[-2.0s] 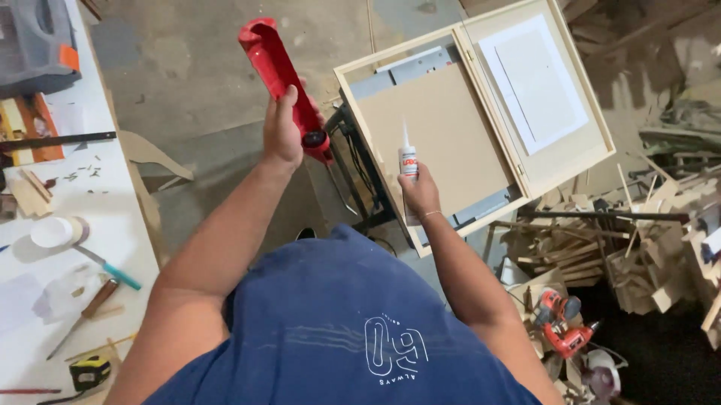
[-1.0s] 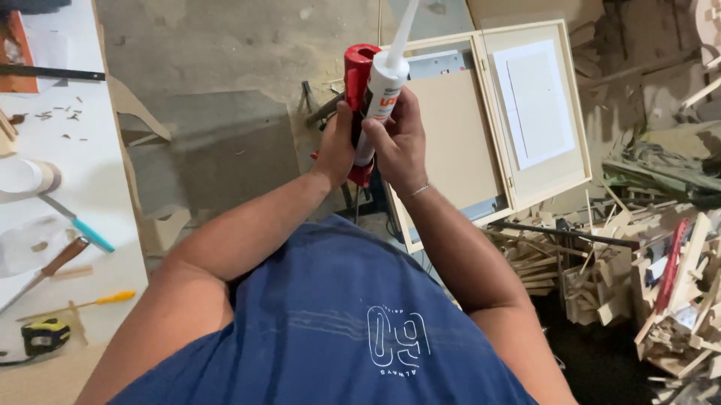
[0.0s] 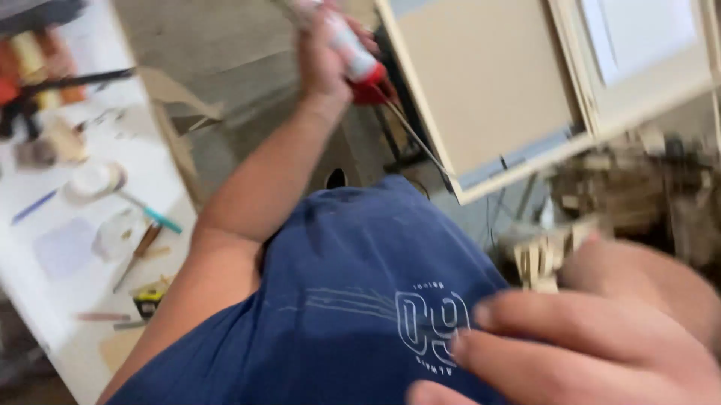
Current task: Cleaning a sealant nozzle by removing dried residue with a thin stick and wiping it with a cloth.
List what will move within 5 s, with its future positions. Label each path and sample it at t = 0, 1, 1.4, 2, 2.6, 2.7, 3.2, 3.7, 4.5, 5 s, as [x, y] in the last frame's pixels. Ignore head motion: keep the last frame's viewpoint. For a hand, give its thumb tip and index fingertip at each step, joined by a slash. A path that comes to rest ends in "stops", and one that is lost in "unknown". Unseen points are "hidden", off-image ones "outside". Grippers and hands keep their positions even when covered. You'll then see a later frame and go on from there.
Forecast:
red caulking gun: [358, 70] [411, 52] [421, 62] [477, 109] [522, 142] [533, 135] [578, 133] [679, 159] outside outside
white sealant tube: [340, 39] outside [389, 14] [459, 63] [498, 107] [504, 100] [558, 103] [672, 130] outside outside
white tapered sealant nozzle: hidden hidden outside outside [435, 8] [441, 2] [475, 3] [564, 19] [643, 80] [636, 74]
left hand: [328, 12]/[337, 13] outside/[403, 12] [408, 0]/[417, 27] [467, 56]/[480, 73] [506, 67]/[503, 82] [514, 64]/[507, 79] [576, 70]/[553, 80] [697, 125]/[679, 91] outside outside
right hand: outside/[373, 385] [466, 221]/[469, 197] [500, 209]/[498, 193] [473, 177]/[489, 135] [529, 194]/[520, 185] [541, 186]/[525, 181] [584, 181]/[550, 186] [678, 201]/[631, 202] outside/[683, 251] outside/[681, 249]

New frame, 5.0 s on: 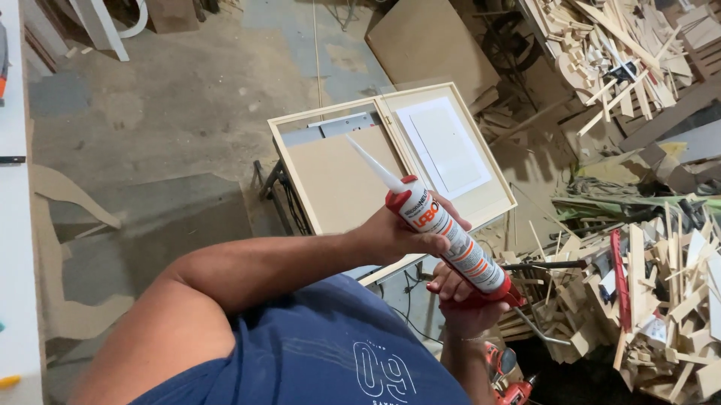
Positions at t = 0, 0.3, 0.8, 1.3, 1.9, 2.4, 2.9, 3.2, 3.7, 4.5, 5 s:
red caulking gun: [463, 261] [460, 259] [447, 248] [447, 258] [445, 254] [443, 246] [441, 242] [441, 248] [439, 251] [436, 242] [426, 228]
white sealant tube: [449, 237] [446, 236] [437, 221] [437, 233] [436, 228] [433, 221] [431, 214] [431, 220] [428, 220] [426, 215] [428, 205]
white tapered sealant nozzle: [376, 164] [373, 165] [365, 145] [372, 155] [371, 151] [366, 146] [364, 134] [365, 136] [360, 137] [360, 139] [368, 137]
left hand: [447, 246]/[456, 224] [443, 245]/[451, 222] [434, 215]/[439, 207] [436, 233]/[438, 217] [436, 228]/[437, 212] [431, 220]/[434, 206] [428, 208]/[434, 199] [423, 219]/[438, 204] [418, 220]/[436, 205] [426, 215]/[432, 204] [356, 141]/[378, 139]
right hand: [506, 308]/[458, 301] [503, 305]/[454, 300] [480, 299]/[441, 275] [476, 309]/[442, 309] [477, 303]/[441, 303] [478, 293]/[441, 296] [481, 298]/[440, 258] [478, 305]/[436, 296] [477, 311]/[438, 301] [478, 296]/[435, 295] [459, 278]/[436, 266]

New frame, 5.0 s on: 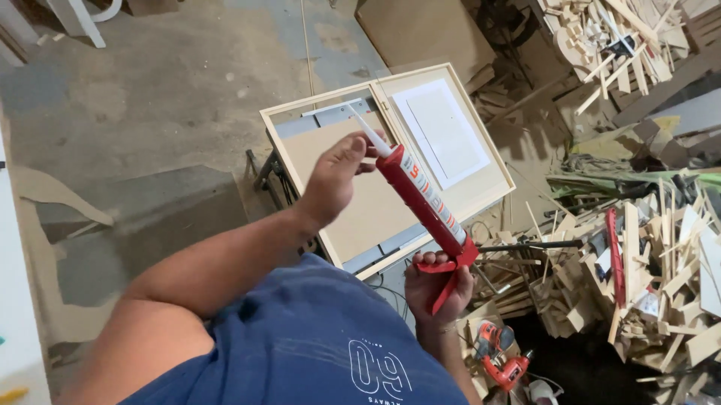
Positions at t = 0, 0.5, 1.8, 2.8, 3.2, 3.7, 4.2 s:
red caulking gun: [430, 220] [409, 232] [322, 230] [256, 177] [291, 155] [296, 144] [359, 159]
white sealant tube: [431, 197] [408, 210] [334, 202] [295, 164] [289, 129] [290, 117] [324, 135]
white tapered sealant nozzle: [370, 132] [339, 138] [277, 103] [241, 62] [242, 42] [241, 39] [274, 64]
left hand: [359, 139]/[382, 135] [341, 134]/[357, 138] [322, 162]/[337, 154] [282, 107]/[306, 130] [291, 111]/[300, 122] [301, 101]/[302, 116] [319, 108]/[321, 123]
right hand: [465, 270]/[442, 259] [426, 285]/[414, 270] [368, 304]/[356, 300] [304, 253]/[296, 218] [326, 239]/[329, 222] [362, 248]/[362, 237] [398, 268]/[416, 245]

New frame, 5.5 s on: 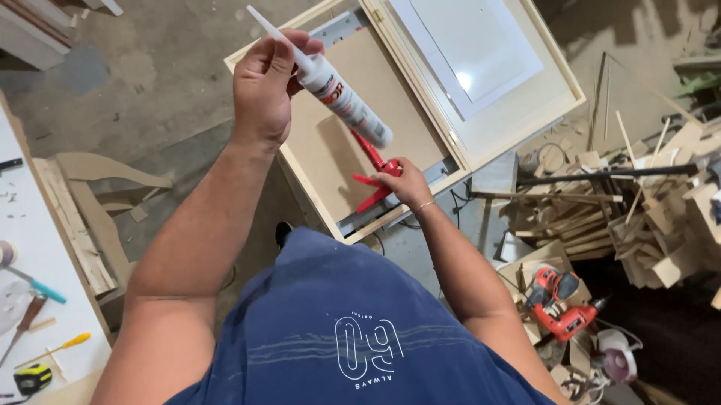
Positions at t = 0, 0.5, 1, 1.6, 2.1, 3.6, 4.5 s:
red caulking gun: [372, 153] [361, 136] stops
white sealant tube: [346, 104] [277, 137] [251, 136] [270, 150] [289, 232] [245, 266] [202, 278]
white tapered sealant nozzle: [279, 37] [286, 136] [275, 177] [283, 206] [220, 160] [186, 244] [138, 272]
left hand: [286, 41]/[306, 43] [294, 137]/[297, 121] [286, 184]/[291, 165] [287, 213]/[300, 191] [228, 208]/[277, 161] [195, 232]/[191, 240] [135, 257]/[137, 255]
right hand: [374, 176]/[386, 166] [372, 160]/[387, 146] [377, 165]/[393, 141] [304, 184]/[305, 126] [296, 244]/[279, 237] [230, 283]/[237, 276] [200, 296]/[198, 262]

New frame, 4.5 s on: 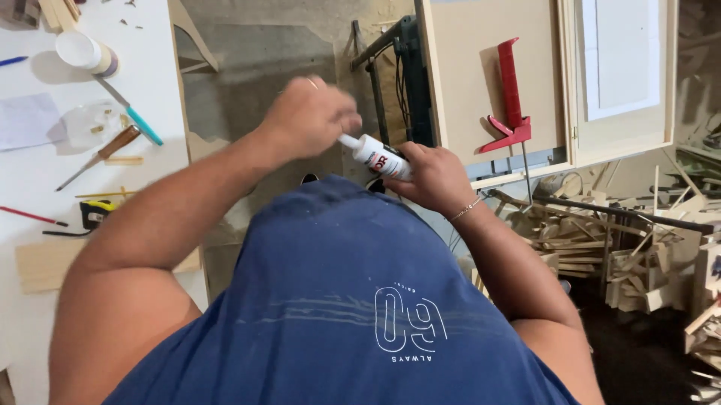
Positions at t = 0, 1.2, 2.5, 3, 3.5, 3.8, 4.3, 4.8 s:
white sealant tube: [397, 169] [411, 167] [404, 156] [409, 155] [443, 134] [471, 97] [472, 80] [472, 79]
white tapered sealant nozzle: [345, 138] [360, 95] [341, 88] [348, 95] [341, 90] [334, 101] [333, 141] [270, 192]
left hand: [356, 121]/[348, 121] [372, 109]/[388, 97] [350, 86]/[359, 102] [341, 83]/[363, 107] [326, 73]/[346, 100] [319, 86]/[342, 110] [326, 131]/[350, 138] [272, 186]/[278, 188]
right hand: [387, 185]/[399, 152] [401, 174]/[404, 160] [393, 172]/[401, 142] [395, 175]/[401, 140] [443, 129]/[436, 129] [460, 93]/[469, 91] [461, 76]/[473, 72] [458, 73]/[486, 46]

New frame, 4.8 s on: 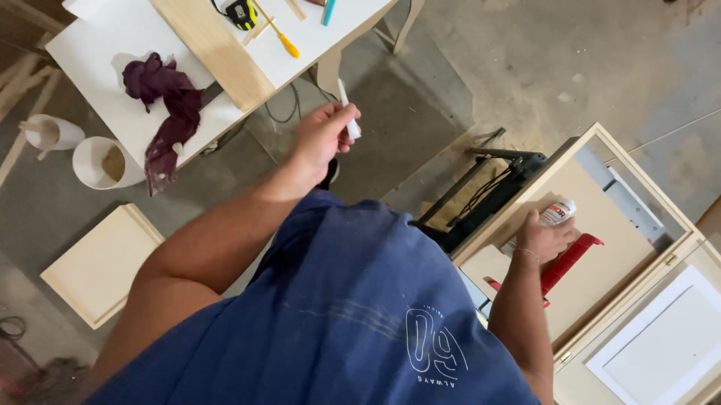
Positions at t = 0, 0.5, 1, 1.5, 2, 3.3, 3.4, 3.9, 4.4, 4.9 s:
white tapered sealant nozzle: [348, 110] [258, 44] outside outside outside outside outside outside outside outside
thin yellow screwdriver: [276, 29] [276, 29] [267, 28] [279, 3] [316, 14] outside outside [351, 15] [395, 71] [392, 79]
left hand: [354, 108]/[355, 116] [266, 47]/[265, 41] outside outside outside outside outside outside outside outside
right hand: [534, 214]/[572, 220] [397, 115]/[406, 97] [272, 51]/[283, 42] [294, 25]/[291, 19] [328, 55]/[334, 42] [342, 27]/[348, 15] [339, 24]/[345, 10] [358, 41]/[362, 28] [415, 89]/[412, 79] [408, 100]/[409, 86]

